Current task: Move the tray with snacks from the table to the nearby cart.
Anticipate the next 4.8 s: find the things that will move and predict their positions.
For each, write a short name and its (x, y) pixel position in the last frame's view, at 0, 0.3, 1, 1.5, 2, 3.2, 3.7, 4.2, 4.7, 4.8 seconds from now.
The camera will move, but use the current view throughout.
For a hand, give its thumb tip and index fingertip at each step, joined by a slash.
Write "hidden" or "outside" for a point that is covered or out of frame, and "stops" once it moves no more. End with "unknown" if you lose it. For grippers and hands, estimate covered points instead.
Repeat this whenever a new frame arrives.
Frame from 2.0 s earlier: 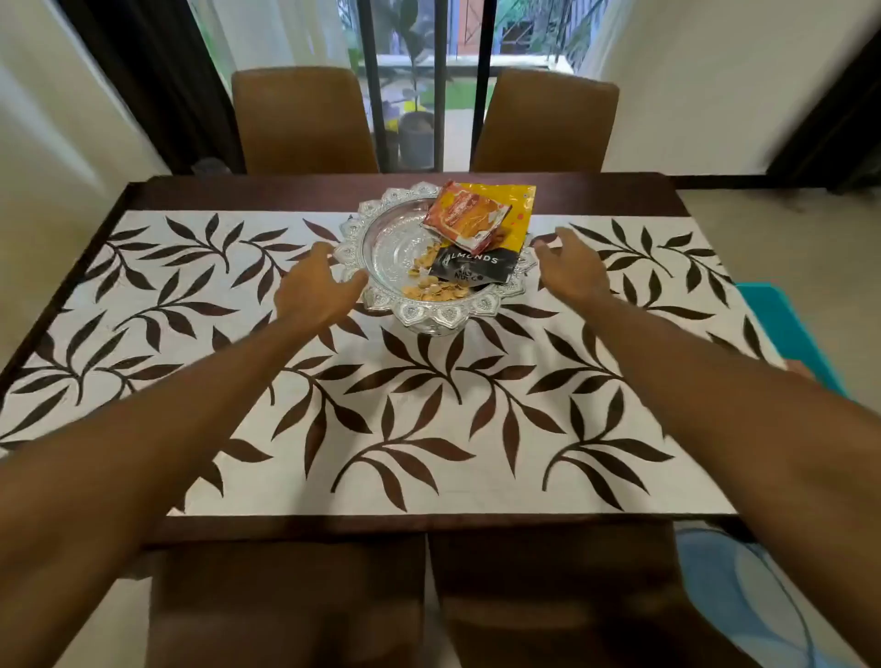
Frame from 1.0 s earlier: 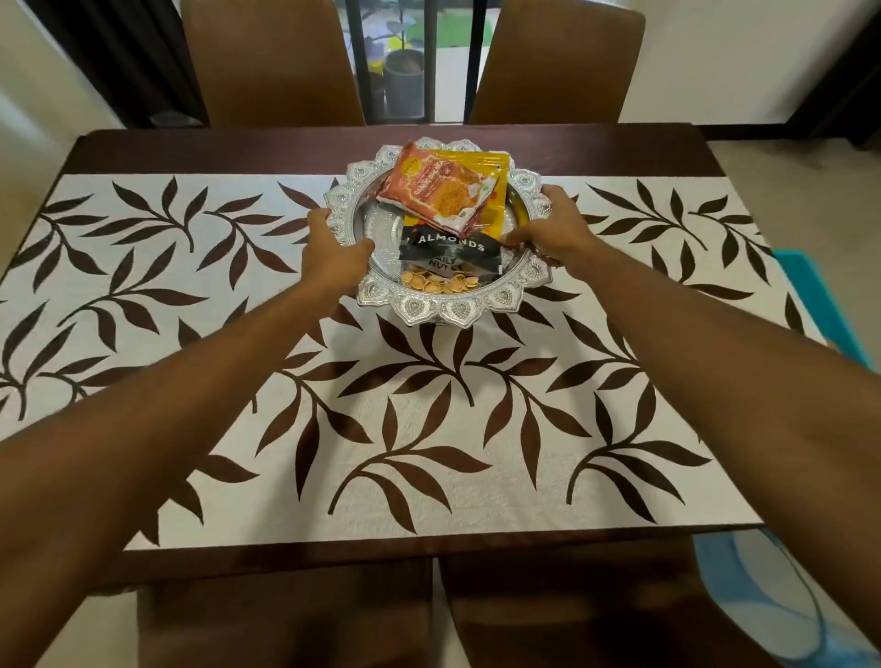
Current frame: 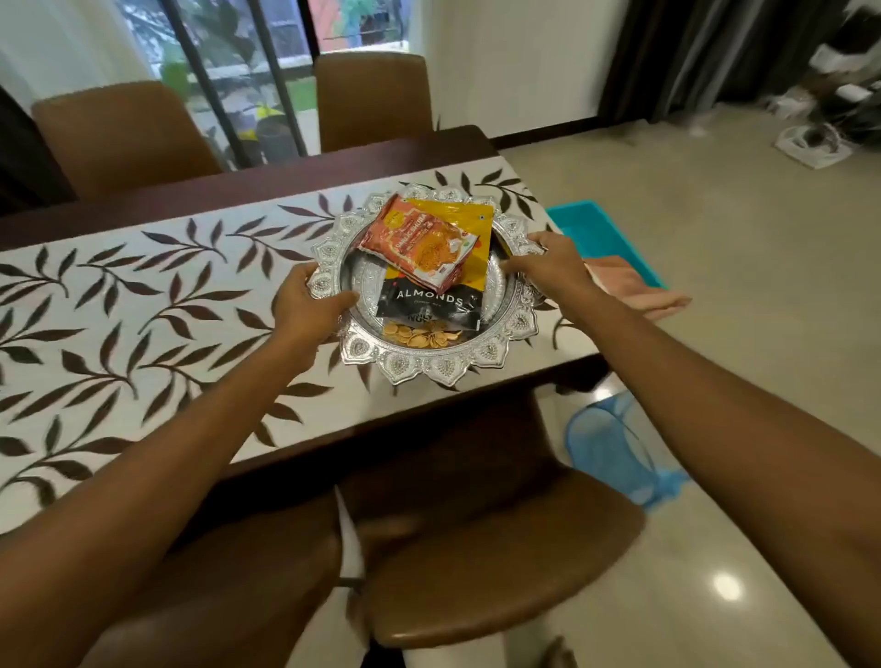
silver tray with snack packets: (427, 284) (616, 347) (776, 366) (784, 307) (790, 242) (578, 197) (561, 220) (569, 215) stops
left hand: (355, 293)/(329, 268) (541, 353)/(513, 324) (716, 362)/(689, 341) (736, 310)/(703, 298) (764, 264)/(732, 261) (587, 227)/(570, 234) (582, 246)/(567, 258) (615, 260)/(604, 264) (684, 321)/(674, 317) (716, 355)/(706, 351)
right hand: (502, 262)/(522, 237) (702, 327)/(720, 296) (855, 362)/(869, 354) (839, 290)/(845, 283) (820, 215)/(811, 208) (581, 168)/(569, 168) (550, 192)/(537, 195) (560, 175)/(552, 180) (628, 250)/(622, 257) (661, 288)/(656, 293)

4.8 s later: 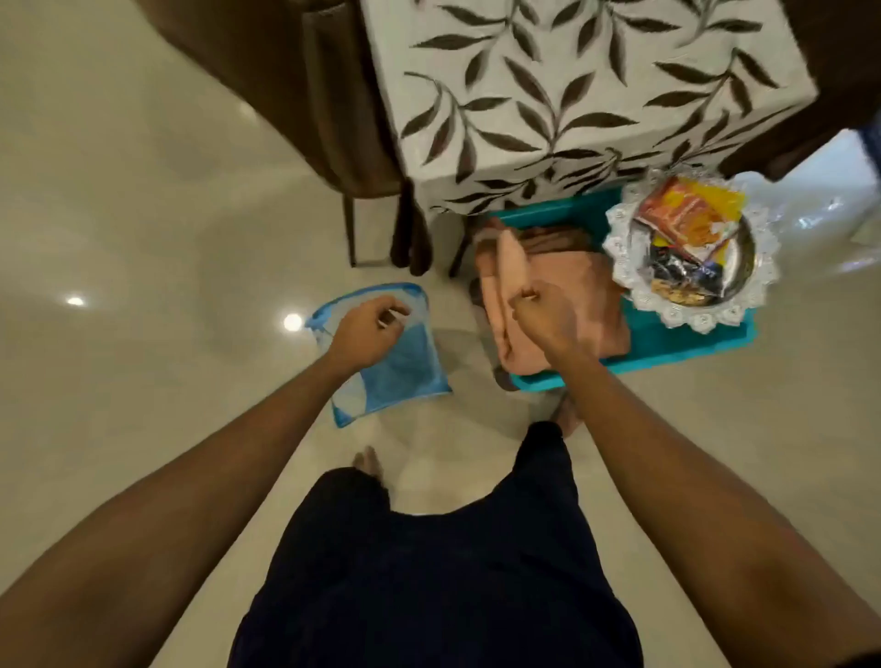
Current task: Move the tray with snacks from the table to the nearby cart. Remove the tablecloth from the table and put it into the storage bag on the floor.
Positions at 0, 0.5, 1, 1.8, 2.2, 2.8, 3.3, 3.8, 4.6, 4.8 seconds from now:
brown and white leaf-print tablecloth: (585, 96) (585, 96) (585, 96) outside outside outside outside outside outside outside
left hand: (397, 323)/(407, 318) (252, 253)/(269, 249) (349, 59)/(365, 45) outside outside outside outside outside outside outside
right hand: (516, 298)/(516, 304) (382, 199)/(393, 177) (399, 83)/(454, 76) outside outside outside outside outside outside outside

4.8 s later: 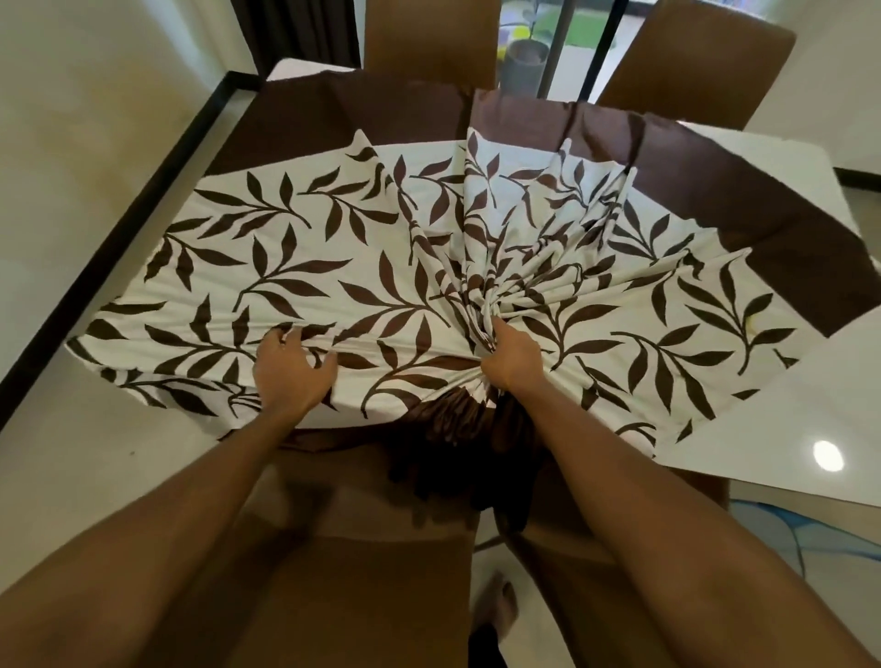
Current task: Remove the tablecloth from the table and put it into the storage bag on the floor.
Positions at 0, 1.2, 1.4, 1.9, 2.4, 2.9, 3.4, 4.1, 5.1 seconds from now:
brown and white leaf-print tablecloth: (475, 275) (492, 276) (487, 282) (394, 285) (432, 287) (505, 300) (541, 288) (559, 252) (548, 247)
left hand: (330, 349)/(294, 332) (320, 345)/(321, 343) (302, 366)/(307, 370) (274, 394)/(278, 397) (431, 409)/(435, 405) (440, 367)/(467, 327) (501, 240)/(503, 229) (547, 319)/(544, 307) (571, 246)/(552, 217)
right hand: (491, 357)/(486, 324) (506, 364)/(490, 324) (501, 370)/(487, 338) (370, 365)/(355, 332) (407, 363)/(396, 341) (506, 392)/(507, 327) (576, 251)/(562, 218) (599, 370)/(593, 342) (565, 286)/(579, 241)

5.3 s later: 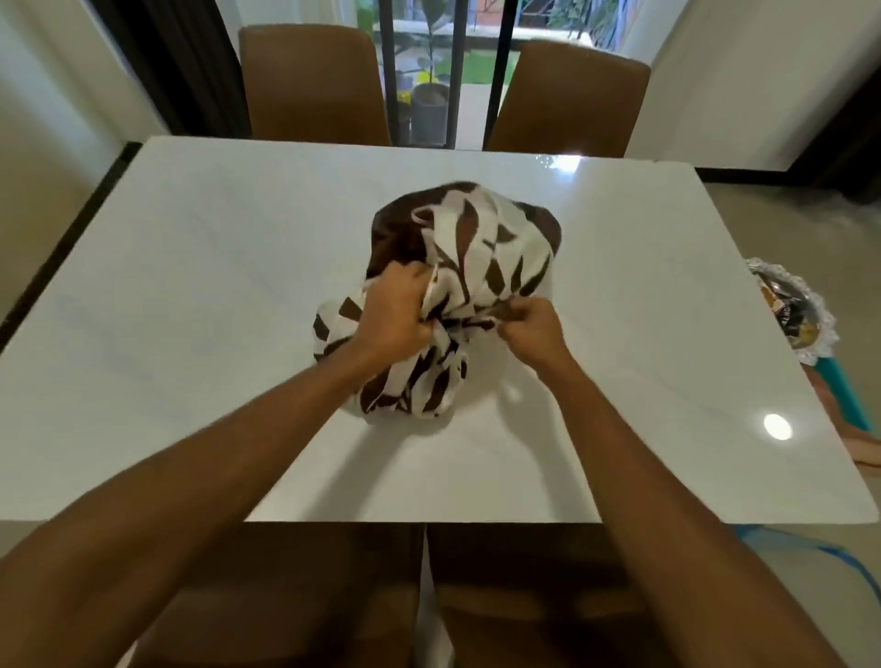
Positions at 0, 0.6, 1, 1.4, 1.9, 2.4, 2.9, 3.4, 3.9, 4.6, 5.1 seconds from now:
brown and white leaf-print tablecloth: (443, 296) (463, 360) (460, 371) (409, 391) (415, 410) (429, 432) (436, 379) (439, 408) (442, 427) (586, 488) (878, 625)
left hand: (436, 324)/(438, 299) (412, 378)/(380, 315) (416, 423)/(388, 342) (415, 411)/(367, 342) (392, 412)/(389, 307) (415, 405)/(422, 365) (424, 413)/(422, 328) (433, 446)/(432, 336) (439, 450)/(437, 370) (608, 513)/(601, 442) outside
right hand: (500, 336)/(485, 316) (457, 367)/(475, 333) (509, 294)/(549, 292) (398, 348)/(384, 350) (404, 373)/(409, 373) (454, 478)/(419, 364) (445, 374)/(458, 345) (455, 438)/(452, 368) (474, 468)/(440, 364) (636, 524)/(629, 452) outside

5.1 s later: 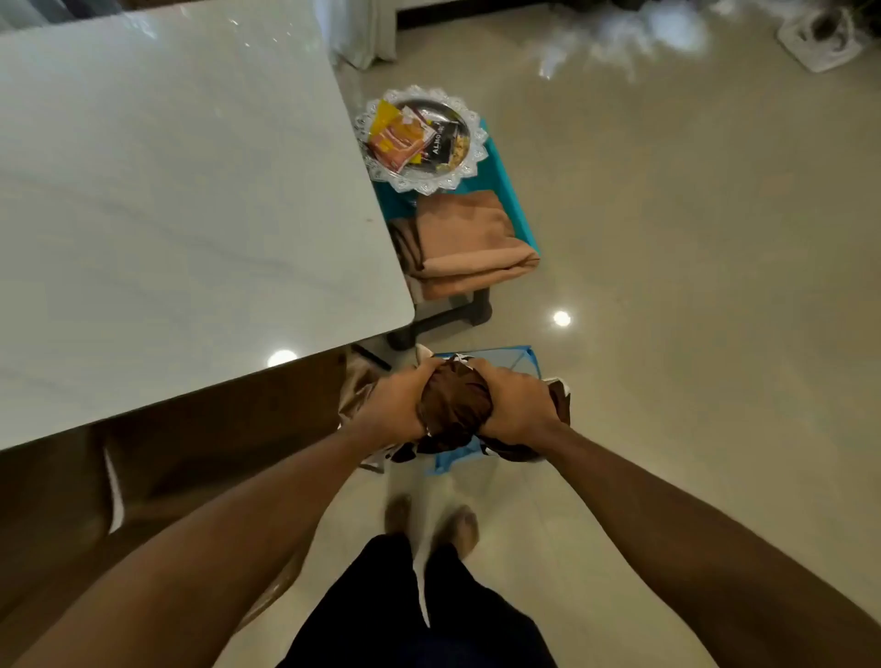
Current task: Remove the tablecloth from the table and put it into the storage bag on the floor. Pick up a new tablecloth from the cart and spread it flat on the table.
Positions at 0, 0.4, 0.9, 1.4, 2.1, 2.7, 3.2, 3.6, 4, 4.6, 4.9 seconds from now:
brown and white leaf-print tablecloth: (452, 406) (534, 416) (459, 408) (486, 404) stops
blue mesh storage bag: (489, 386) (489, 386) (478, 415) (489, 414) (509, 400) (507, 382) stops
orange tablecloth: (461, 244) (461, 244) (461, 244) (461, 244) (461, 244) (461, 244) (461, 244) (461, 244) (457, 225) (460, 203) (473, 192)
left hand: (444, 417)/(444, 355) (515, 403)/(512, 353) (435, 391)/(424, 371) (434, 399)/(438, 397) (460, 400)/(458, 400) (461, 403)/(452, 397) (468, 299)/(472, 295) (431, 221)/(425, 220) (459, 287)/(459, 260) (468, 231)/(458, 224) (460, 177)/(464, 168)
right hand: (466, 423)/(462, 360) (546, 408)/(551, 366) (479, 378)/(489, 364) (543, 393)/(541, 386) (561, 380)/(558, 383) (563, 377)/(562, 377) (539, 285)/(537, 286) (493, 233)/(493, 222) (496, 272)/(484, 253) (502, 243)/(492, 230) (523, 164)/(512, 167)

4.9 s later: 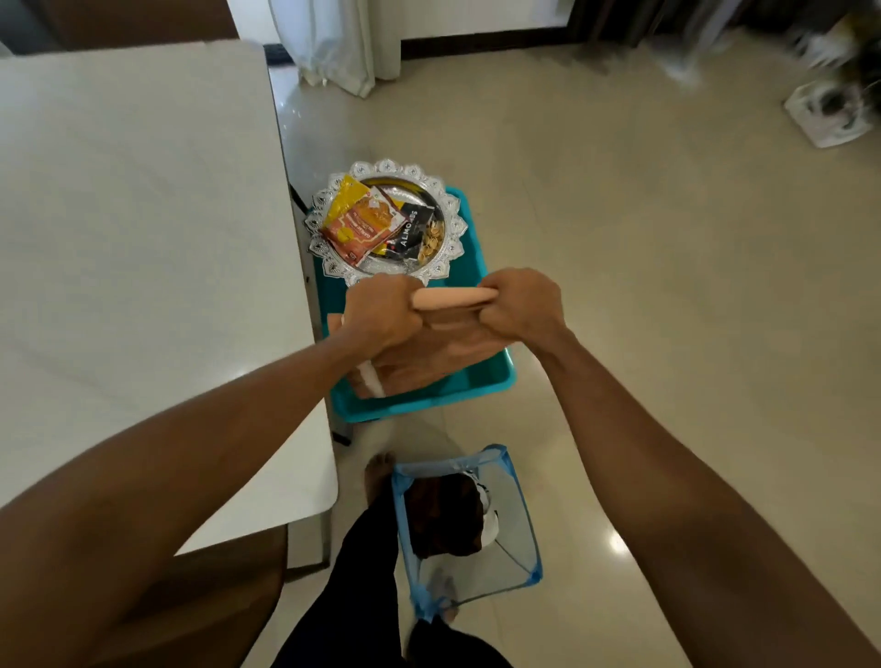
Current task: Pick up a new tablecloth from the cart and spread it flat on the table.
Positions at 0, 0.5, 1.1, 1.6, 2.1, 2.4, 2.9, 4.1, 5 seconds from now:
orange tablecloth: (427, 337) (302, 212) outside outside outside outside outside outside outside
left hand: (415, 314)/(423, 298) (242, 129)/(254, 88) outside outside outside outside outside outside outside
right hand: (490, 312)/(480, 305) (389, 130)/(360, 82) outside outside outside outside outside outside outside

